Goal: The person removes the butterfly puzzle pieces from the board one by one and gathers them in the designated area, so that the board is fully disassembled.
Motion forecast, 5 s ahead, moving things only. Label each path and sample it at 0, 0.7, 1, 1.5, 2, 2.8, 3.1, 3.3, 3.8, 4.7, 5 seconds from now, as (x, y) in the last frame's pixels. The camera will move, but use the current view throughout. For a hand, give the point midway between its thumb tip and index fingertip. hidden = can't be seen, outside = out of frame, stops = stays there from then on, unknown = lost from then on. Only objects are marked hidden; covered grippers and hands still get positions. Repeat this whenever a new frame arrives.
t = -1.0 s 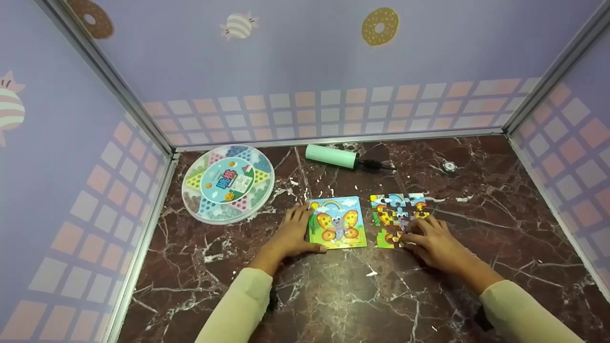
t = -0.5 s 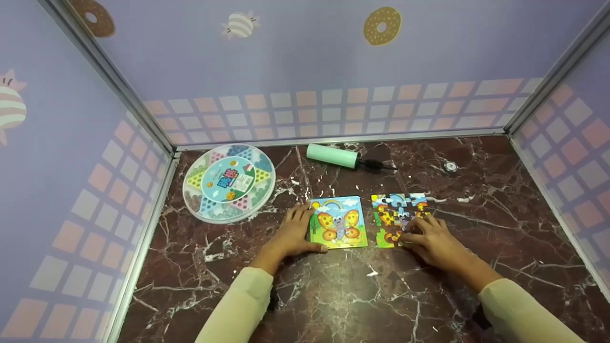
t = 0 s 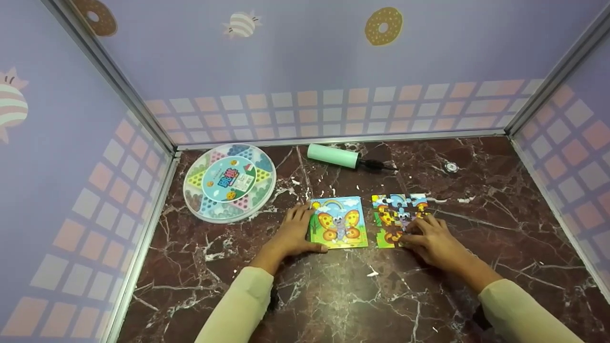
right hand: (398, 238) (397, 238) (393, 237) (365, 231) (348, 232) stops

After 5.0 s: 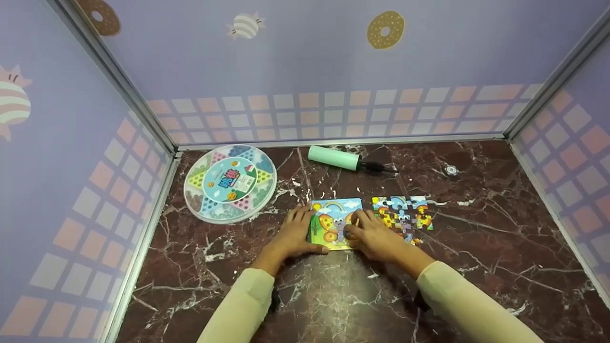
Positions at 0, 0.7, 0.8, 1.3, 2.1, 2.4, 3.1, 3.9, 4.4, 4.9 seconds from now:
orange and green corner puzzle piece: (355, 239) (358, 239) (359, 239) (375, 238) (412, 237) (425, 238) stops
right hand: (344, 234) (349, 232) (351, 232) (364, 233) (401, 232) (413, 234) stops

